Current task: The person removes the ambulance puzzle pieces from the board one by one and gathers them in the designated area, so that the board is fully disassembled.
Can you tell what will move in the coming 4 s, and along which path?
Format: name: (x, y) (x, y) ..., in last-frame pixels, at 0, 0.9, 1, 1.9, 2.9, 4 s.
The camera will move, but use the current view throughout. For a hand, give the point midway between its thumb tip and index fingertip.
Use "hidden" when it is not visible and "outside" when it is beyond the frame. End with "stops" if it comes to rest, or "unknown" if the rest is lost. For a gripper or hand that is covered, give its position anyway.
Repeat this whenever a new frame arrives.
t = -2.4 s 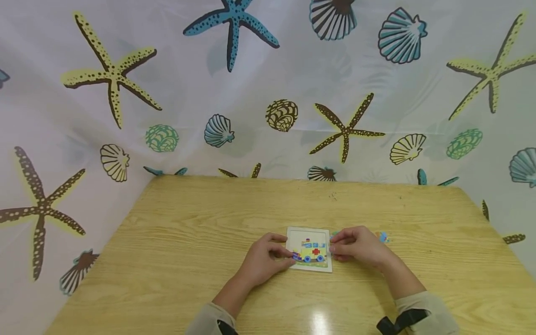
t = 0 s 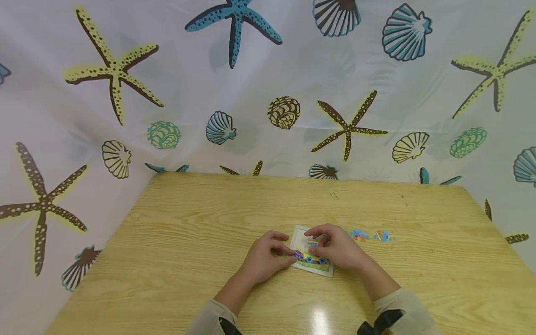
yellow puzzle piece with blue window: (312, 247) (314, 247) (314, 247) (309, 246) (318, 249) (354, 246)
right hand: (290, 235) (292, 239) (292, 238) (289, 232) (304, 236) (336, 234)

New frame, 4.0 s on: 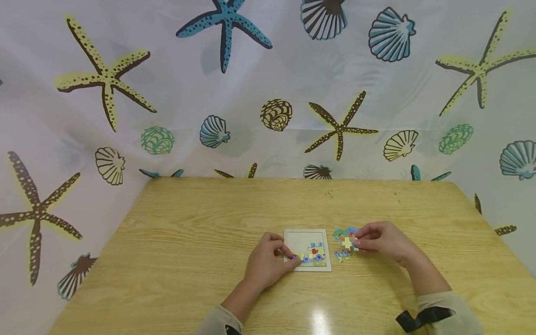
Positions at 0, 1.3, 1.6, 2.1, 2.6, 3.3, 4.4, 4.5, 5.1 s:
yellow puzzle piece with blue window: (349, 244) (359, 251) (359, 252) hidden hidden hidden hidden hidden hidden
right hand: (331, 233) (340, 241) (338, 239) (326, 236) (305, 232) (299, 238) (300, 242) (301, 241) (302, 236)

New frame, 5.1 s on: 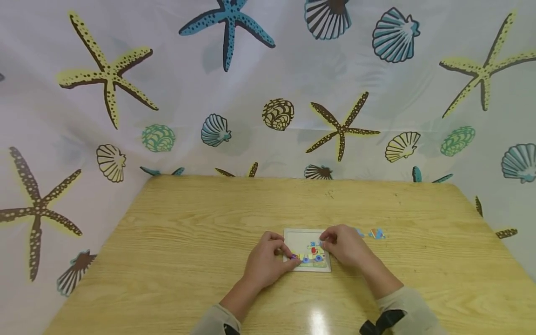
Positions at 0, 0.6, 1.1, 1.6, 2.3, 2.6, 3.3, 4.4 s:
puzzle piece with red cross: (316, 248) (316, 249) (316, 247) (317, 245) (327, 241) (337, 237) (357, 239) (382, 247)
right hand: (302, 236) (302, 239) (302, 238) (303, 237) (313, 230) (322, 227) (337, 228) (360, 236)

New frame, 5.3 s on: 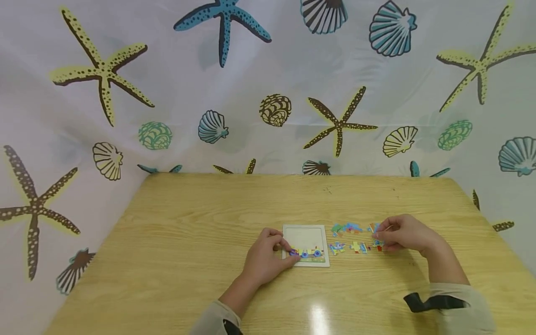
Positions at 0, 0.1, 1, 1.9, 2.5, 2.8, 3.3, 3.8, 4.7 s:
corner puzzle piece with purple patch: (293, 253) (293, 253) (293, 253) (292, 253) (292, 254) (292, 255) (291, 252) (293, 250) (306, 249)
right hand: (351, 228) (344, 226) (308, 228) (276, 236) (275, 238) (275, 238) (274, 239) (276, 236) (291, 238)

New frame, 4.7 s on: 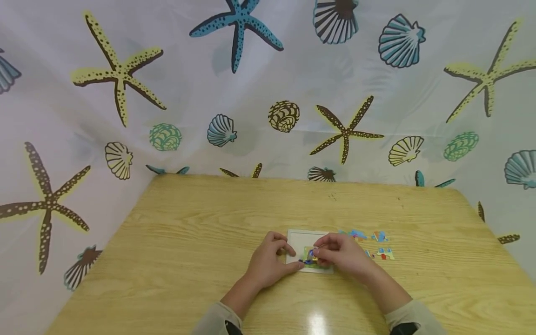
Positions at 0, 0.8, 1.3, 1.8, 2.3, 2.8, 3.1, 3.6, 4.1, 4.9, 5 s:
corner puzzle piece with purple patch: (311, 254) (336, 254) (346, 267) (344, 269) stops
right hand: (296, 242) (318, 242) (328, 254) (327, 255) (326, 249) (315, 246) (299, 245) (293, 244) (293, 250) (295, 246) (295, 246)

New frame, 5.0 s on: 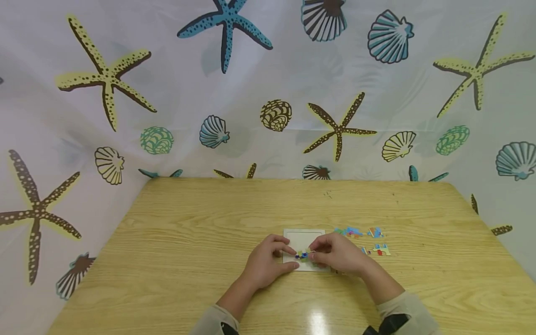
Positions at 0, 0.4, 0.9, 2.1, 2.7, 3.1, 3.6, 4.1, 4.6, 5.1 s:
puzzle piece with blue wheel and purple tab: (304, 255) (306, 253) (318, 255) (359, 262) (364, 265) (366, 266) (361, 267) stops
right hand: (291, 245) (291, 241) (302, 243) (341, 251) (344, 250) (347, 251) (347, 248) (342, 239) (320, 241) (302, 241)

